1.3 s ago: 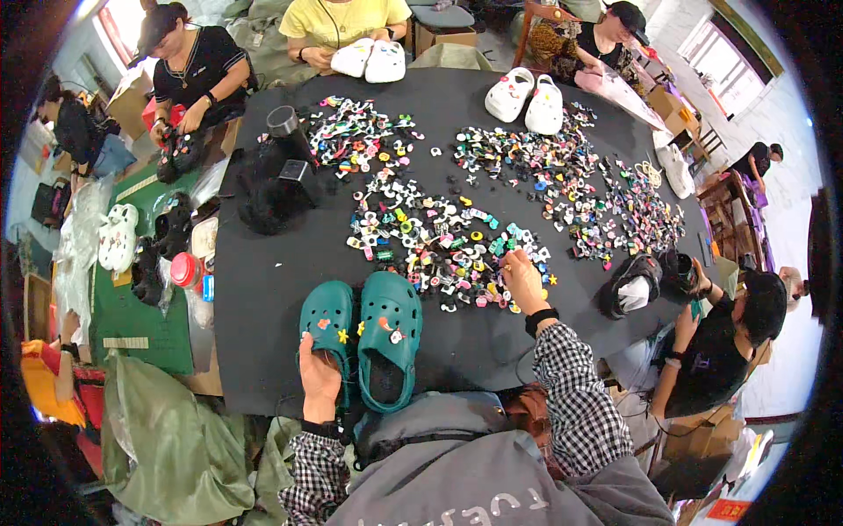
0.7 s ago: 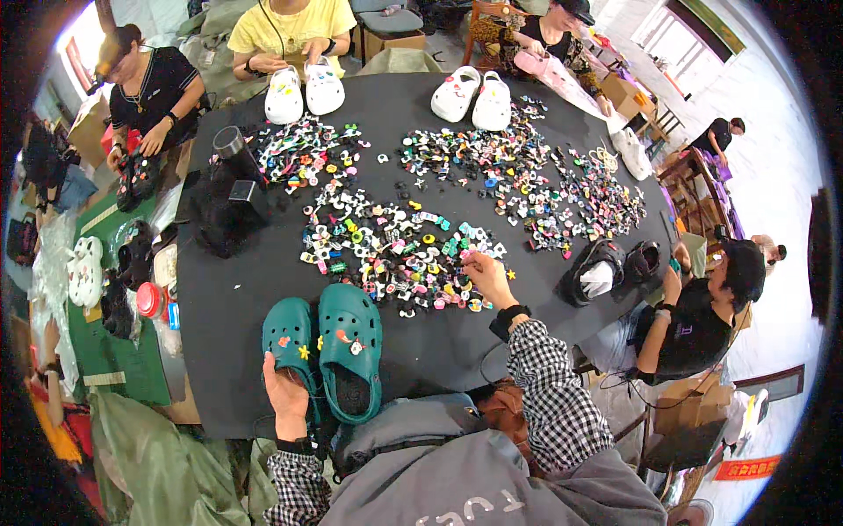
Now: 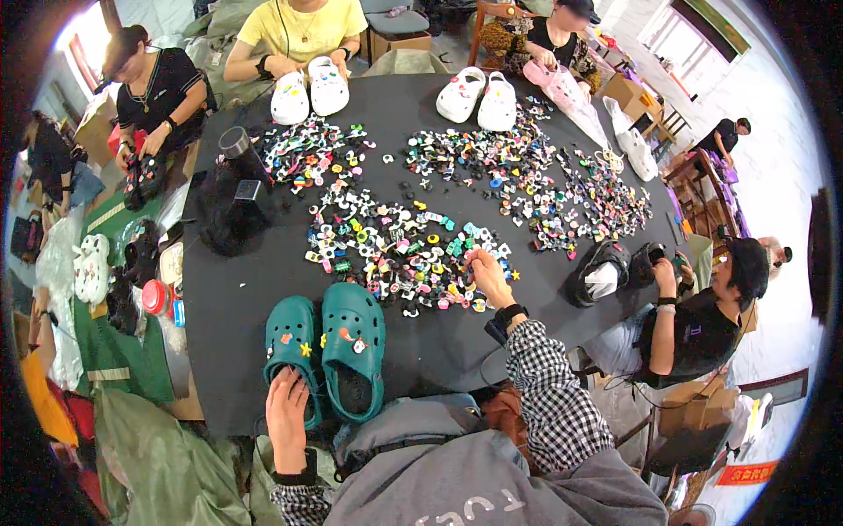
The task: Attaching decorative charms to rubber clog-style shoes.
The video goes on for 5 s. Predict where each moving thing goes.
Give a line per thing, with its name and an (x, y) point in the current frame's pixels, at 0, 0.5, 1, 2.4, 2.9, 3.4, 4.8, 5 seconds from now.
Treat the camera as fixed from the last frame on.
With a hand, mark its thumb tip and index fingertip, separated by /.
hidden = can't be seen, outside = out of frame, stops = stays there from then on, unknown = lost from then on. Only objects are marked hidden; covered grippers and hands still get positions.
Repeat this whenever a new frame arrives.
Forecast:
small blue square charm: hidden (454, 273) (459, 271) hidden hidden hidden (347, 316) (345, 318)
left hand: (281, 382)/(288, 368) (323, 398)/(330, 376) (346, 349)/(353, 335) (359, 344)/(362, 334) (367, 347)/(368, 337) (368, 345)/(373, 338) (355, 346)/(355, 330) (352, 344)/(351, 333)
right hand: (477, 262)/(470, 264) (455, 276)/(460, 273) (458, 276)/(461, 273) (355, 312)/(342, 273) (355, 319)/(338, 280) (357, 322)/(341, 280) (365, 321)/(353, 307) (352, 322)/(344, 311)

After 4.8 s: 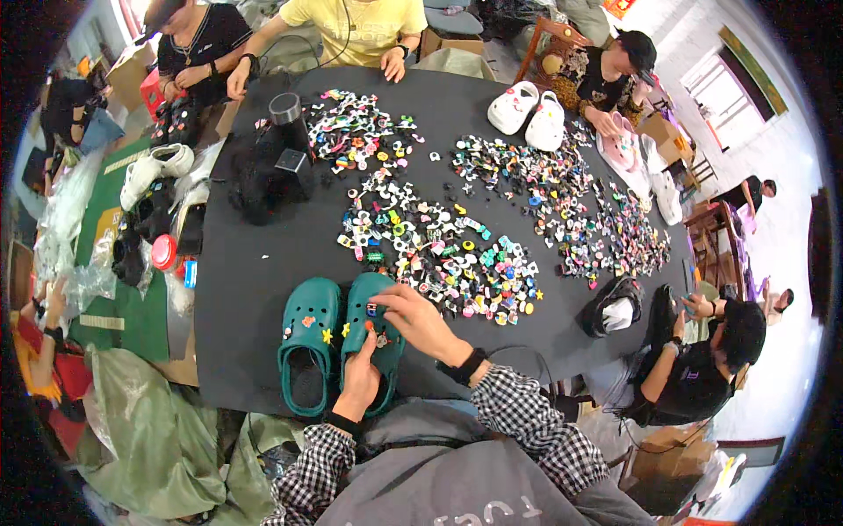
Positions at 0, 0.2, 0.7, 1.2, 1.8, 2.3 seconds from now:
right hand: (390, 316)/(381, 300) (376, 316)/(371, 303) (372, 315)/(371, 306) (478, 282)/(475, 278) (481, 287)/(486, 284) (524, 292)/(521, 288)

